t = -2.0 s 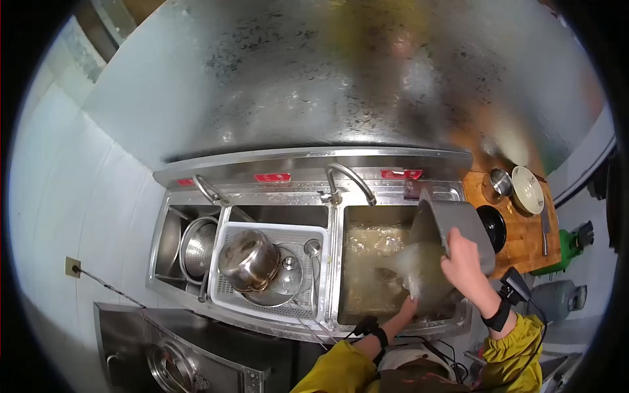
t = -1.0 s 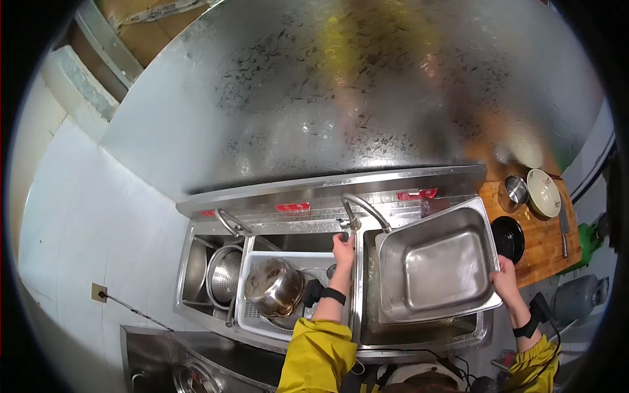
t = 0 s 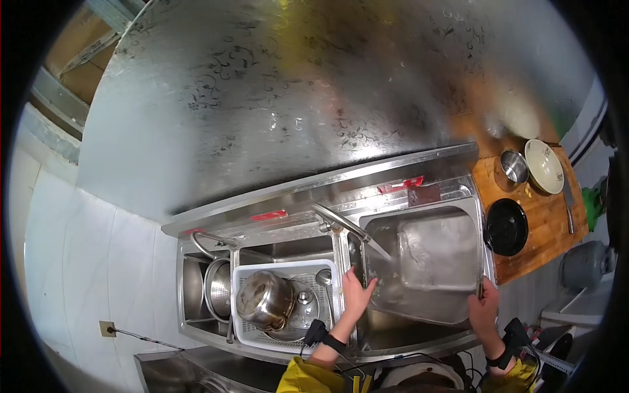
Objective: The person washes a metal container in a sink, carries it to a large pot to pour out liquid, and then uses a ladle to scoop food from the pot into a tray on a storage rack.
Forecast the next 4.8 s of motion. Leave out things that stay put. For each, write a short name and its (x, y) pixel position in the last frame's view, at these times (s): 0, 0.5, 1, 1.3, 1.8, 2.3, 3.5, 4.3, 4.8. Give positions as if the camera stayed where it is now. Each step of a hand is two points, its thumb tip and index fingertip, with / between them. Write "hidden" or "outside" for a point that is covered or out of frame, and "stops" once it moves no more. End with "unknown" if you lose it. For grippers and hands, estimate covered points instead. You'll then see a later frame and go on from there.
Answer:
rectangular steel container: (423, 261) (416, 281) (409, 294) (408, 307) (388, 324) (379, 352) (357, 356) (390, 341) (388, 342)
dark brown scouring pad: (424, 195) (424, 195) (417, 197) (406, 234) (392, 244) (377, 243) (318, 222) (407, 300) (369, 370)
left hand: (374, 278)/(353, 267) (369, 312)/(369, 301) (369, 329)/(371, 319) (369, 343)/(370, 335) (353, 360)/(352, 354) outside/(346, 385) (342, 388)/(342, 381) (361, 381)/(359, 374) (347, 381)/(357, 381)
right hand: (477, 298)/(470, 284) (470, 297)/(467, 289) (424, 206)/(419, 186) (408, 233)/(393, 225) (384, 231)/(379, 238) (376, 250)/(373, 247) (318, 235)/(316, 223) (410, 311)/(404, 298) (355, 382)/(362, 377)

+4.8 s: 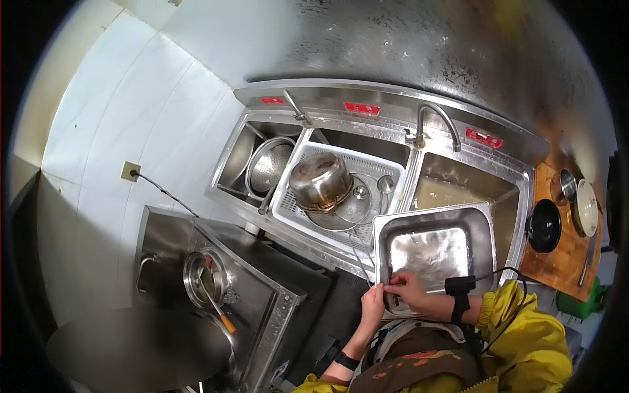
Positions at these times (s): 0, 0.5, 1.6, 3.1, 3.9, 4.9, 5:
rectangular steel container: (433, 257) (437, 260) (434, 257) (429, 245) (426, 253) (426, 246) (419, 241)
dark brown scouring pad: (395, 286) (399, 234) hidden (393, 281) (442, 267) (444, 259) (436, 249)
left hand: (379, 283)/(384, 290) (378, 280)/(382, 290) (377, 282)/(382, 294) (390, 294)/(388, 300) (388, 300)/(387, 304) (397, 298)/(395, 303) (398, 298)/(396, 303)
right hand: (385, 288)/(392, 287) (402, 240)/(402, 241) (397, 284)/(397, 279) (398, 296)/(391, 282) (435, 278)/(435, 275) (444, 270)/(444, 262) (439, 260)/(438, 249)

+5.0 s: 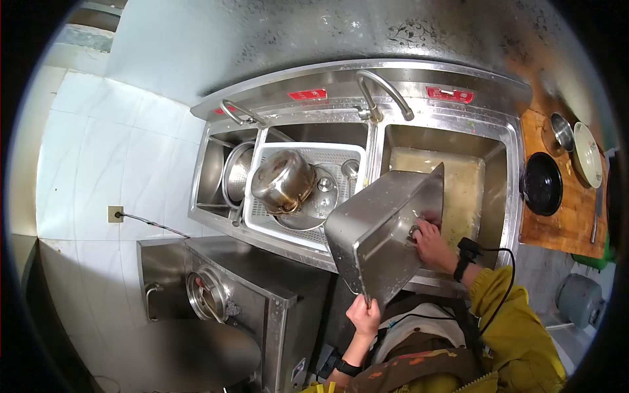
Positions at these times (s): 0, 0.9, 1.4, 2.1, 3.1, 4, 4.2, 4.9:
rectangular steel container: (385, 232) (391, 232) (397, 228) (408, 226) (415, 222) (398, 216) (402, 214) (429, 209)
dark brown scouring pad: (415, 232) (416, 245) (422, 246) hidden hidden hidden hidden (443, 220)
left hand: (371, 298)/(369, 304) (367, 294)/(367, 300) (370, 285)/(370, 288) (376, 278)/(376, 280) (378, 264)/(379, 263) (343, 247)/(344, 240) (356, 255)/(346, 259) (407, 261)/(401, 253)
right hand: (420, 244)/(417, 232) (411, 262)/(410, 251) (416, 267)/(413, 256) (418, 279)/(412, 262) (392, 295)/(385, 280) (426, 284)/(423, 268) (426, 286)/(421, 271) (444, 230)/(442, 216)

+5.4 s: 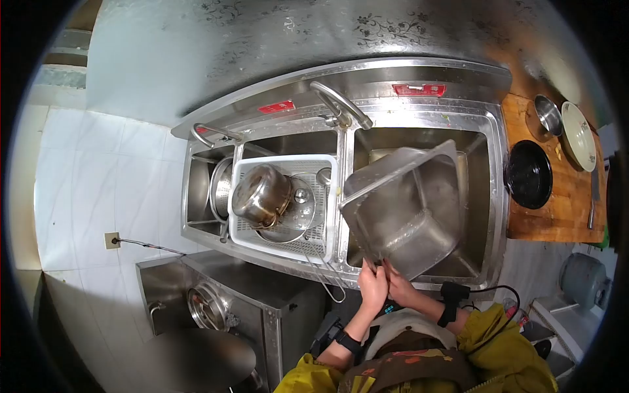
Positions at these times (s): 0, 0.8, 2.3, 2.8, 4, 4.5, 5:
rectangular steel container: (405, 210) (396, 215) (362, 212) (362, 213) (372, 211) (361, 226) (364, 238)
dark brown scouring pad: (419, 234) (413, 255) hidden (404, 182) (390, 266) (400, 212) (409, 244)
left hand: (378, 267)/(375, 257) (372, 263)/(359, 247) (341, 234)/(342, 204) (336, 239)/(337, 207) (345, 227)/(350, 197) (333, 222)/(347, 200) (317, 251)/(298, 232)
right hand: (384, 281)/(379, 265) (419, 264)/(414, 254) (392, 224)/(383, 211) (413, 205)/(402, 199) (407, 282)/(391, 277) (412, 226)/(400, 223) (413, 258)/(404, 251)

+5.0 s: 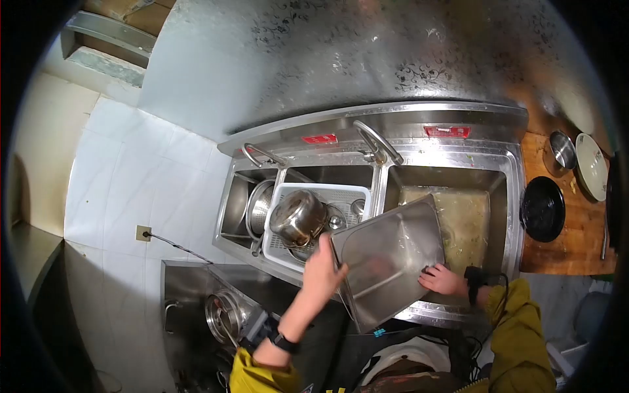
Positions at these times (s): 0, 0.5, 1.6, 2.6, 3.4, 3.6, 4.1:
rectangular steel container: (387, 263) (394, 257) (393, 258) (430, 240) (421, 226) (427, 216) (432, 206)
dark brown scouring pad: (428, 272) hidden (436, 252) (398, 178) (349, 151) hidden hidden
left hand: (346, 264)/(332, 246) (369, 287)/(365, 281) (365, 283)/(359, 281) (398, 257)/(400, 248) (392, 238)/(392, 229) (393, 233)/(393, 222) (380, 232)/(381, 216)
right hand: (429, 286)/(422, 279) (435, 292)/(421, 282) (442, 267)/(433, 260) (401, 189)/(402, 184) (364, 174)/(354, 158) (394, 234)/(390, 225) (486, 222)/(503, 219)

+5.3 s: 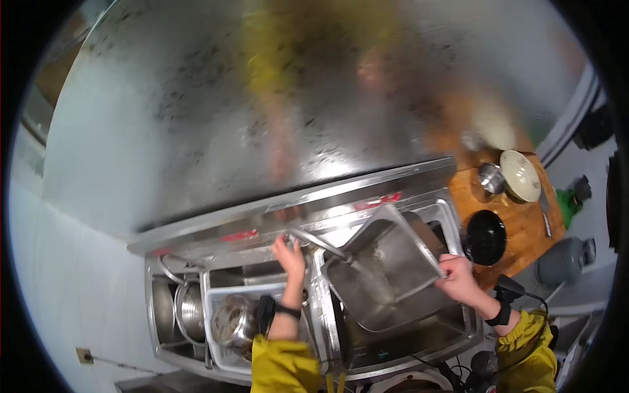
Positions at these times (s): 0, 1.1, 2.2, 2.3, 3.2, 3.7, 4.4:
rectangular steel container: (383, 269) (404, 270) (412, 286) (415, 287) (420, 294) (416, 285) (382, 281)
left hand: (295, 240)/(285, 237) (330, 269)/(327, 260) (351, 260)/(351, 258) (364, 269)/(355, 261) (366, 275)/(359, 259) (383, 297)/(375, 293) (335, 302)/(337, 303)
right hand: (440, 283)/(447, 278) (452, 295)/(463, 290) (471, 295)/(471, 289) (472, 297)/(472, 292) (478, 309)/(481, 306) (463, 321)/(473, 320) (443, 282)/(452, 281)

